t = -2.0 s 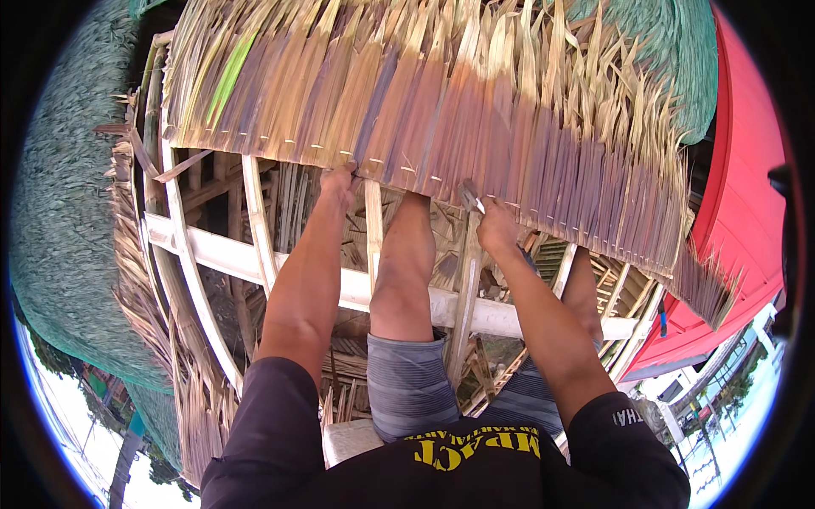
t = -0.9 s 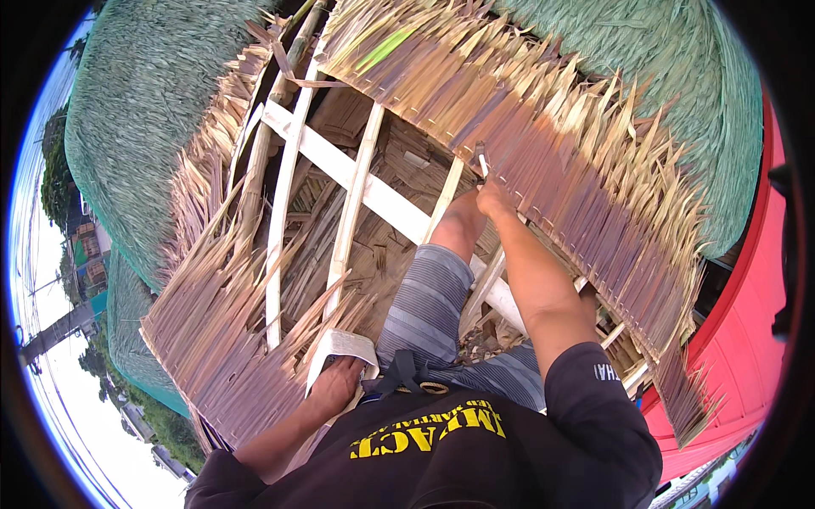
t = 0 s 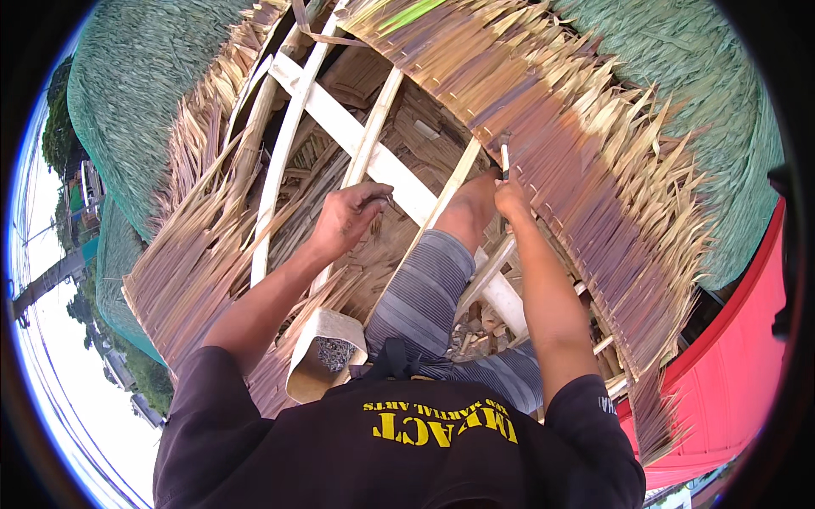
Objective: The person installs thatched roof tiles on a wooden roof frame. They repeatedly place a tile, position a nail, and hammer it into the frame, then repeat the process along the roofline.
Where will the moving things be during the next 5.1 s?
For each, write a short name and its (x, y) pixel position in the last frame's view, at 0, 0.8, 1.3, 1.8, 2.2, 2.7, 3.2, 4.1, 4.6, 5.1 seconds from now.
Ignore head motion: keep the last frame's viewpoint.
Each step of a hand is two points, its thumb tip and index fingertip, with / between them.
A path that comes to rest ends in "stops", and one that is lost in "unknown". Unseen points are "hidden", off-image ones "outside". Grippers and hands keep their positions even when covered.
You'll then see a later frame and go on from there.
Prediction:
claw hammer: (504, 158) (496, 157) (502, 167) (516, 134) (551, 137) (524, 183) (397, 256) (390, 277) (368, 241) (438, 113)
small metal nail: (386, 199) (476, 138) hidden hidden hidden hidden hidden hidden hidden hidden
small metal nail: hidden hidden hidden hidden hidden hidden hidden hidden (345, 292) (373, 133)
left hand: (383, 208)/(386, 196) (475, 140)/(477, 133) (465, 120)/(459, 122) (461, 123)/(459, 125) (464, 123)/(460, 125) (449, 152)/(447, 144) (347, 345)/(353, 329) (344, 353)/(345, 344) (336, 283)/(348, 282) (360, 125)/(360, 126)
right hand: (500, 181)/(508, 173) (500, 181)/(505, 181) (501, 189)/(506, 191) (511, 164)/(515, 168) (526, 162)/(526, 166) (511, 215)/(514, 221) (398, 295)/(418, 287) (390, 318)/(411, 300) (347, 309)/(362, 289) (419, 156)/(426, 163)

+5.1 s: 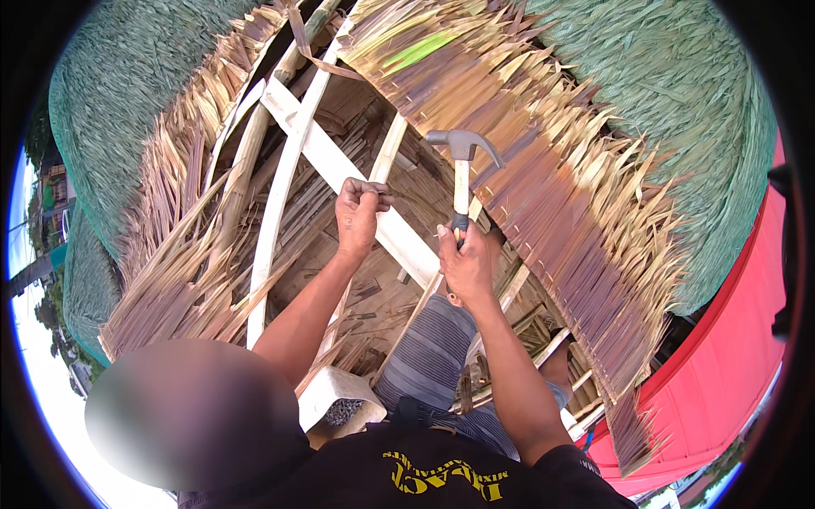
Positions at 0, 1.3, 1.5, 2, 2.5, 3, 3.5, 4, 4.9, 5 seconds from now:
claw hammer: (461, 185) (510, 112) (437, 106) (436, 142) (440, 139) (430, 98) (388, 83) (388, 85) (354, 54) (357, 41)
small metal nail: hidden (464, 142) hidden hidden hidden (408, 122) (343, 39) (339, 44) (340, 52) (343, 51)
left hand: (373, 186)/(373, 187) (392, 95)/(387, 97) (391, 99)/(385, 99) (367, 81)/(362, 94) (439, 73)/(441, 72) (407, 132)/(411, 127) (338, 39)/(338, 34) (337, 49)/(334, 47) stops
right hand: (440, 229)/(445, 236) (462, 143)/(469, 144) (437, 132)/(445, 133) (436, 166)/(443, 167) (428, 165)/(435, 175) (414, 119)/(420, 132) (389, 105)/(398, 107) (389, 107)/(400, 109) (358, 68)/(369, 70) (359, 64)/(370, 65)

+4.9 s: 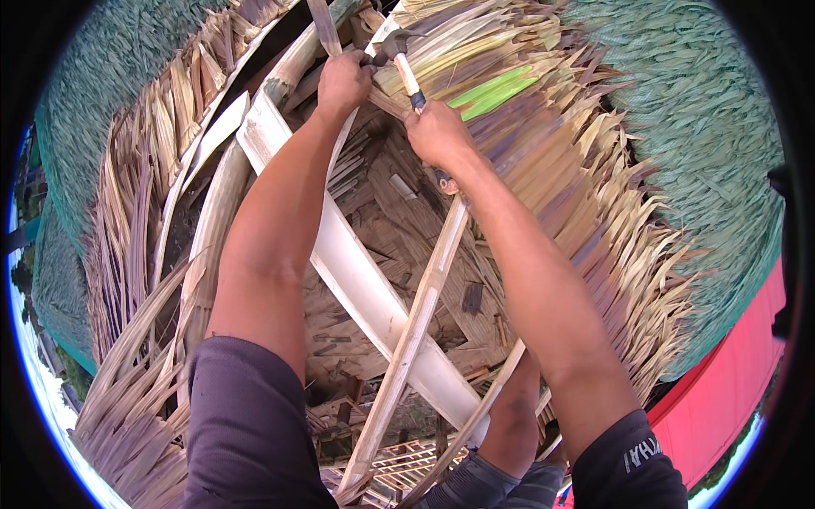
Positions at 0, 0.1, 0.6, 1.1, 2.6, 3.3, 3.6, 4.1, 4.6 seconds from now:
claw hammer: (409, 79) (423, 59) (504, 29) (586, 302) (571, 404) (600, 433) (608, 391) (591, 437) (574, 461)
small metal nail: hidden hidden hidden (517, 275) (545, 362) hidden hidden hidden hidden
left hand: (373, 65)/(369, 59) (368, 67)/(367, 60) (354, 64)/(349, 42) (502, 277)/(517, 260) (541, 364)/(545, 356) (533, 343)/(530, 332) (538, 345)/(534, 335) (533, 341)/(530, 333) (582, 449)/(587, 424)
right hand: (413, 107)/(426, 112) (420, 104)/(435, 107) (432, 81)/(447, 89) (559, 334)/(559, 344) (561, 425)/(558, 423) (586, 448)/(586, 443) (592, 419)/(586, 416) (578, 433)/(575, 430) (557, 481)/(548, 477)

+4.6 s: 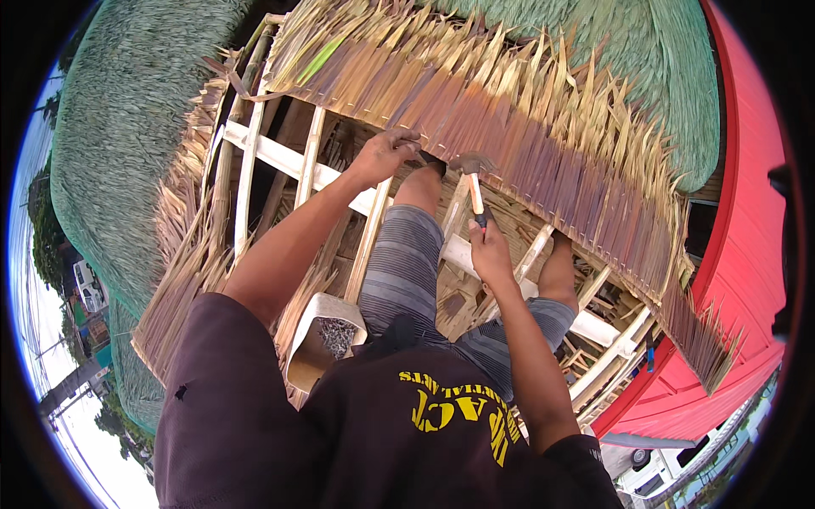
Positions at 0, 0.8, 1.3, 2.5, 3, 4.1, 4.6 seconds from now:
claw hammer: (476, 196) (361, 287) (352, 292) (556, 245) (577, 241) (577, 249) (573, 269)
left hand: (412, 150)/(416, 140) (336, 337)/(333, 329) (338, 345)/(334, 338) (540, 216)/(544, 214) (547, 226)/(545, 222) (524, 213)/(522, 213) (523, 215)/(523, 215)
right hand: (472, 223)/(477, 235) (368, 322)/(394, 310) (362, 324)/(388, 313) (540, 263)/(542, 270) (558, 255)/(561, 261) (556, 260)/(557, 269) (561, 255)/(564, 260)

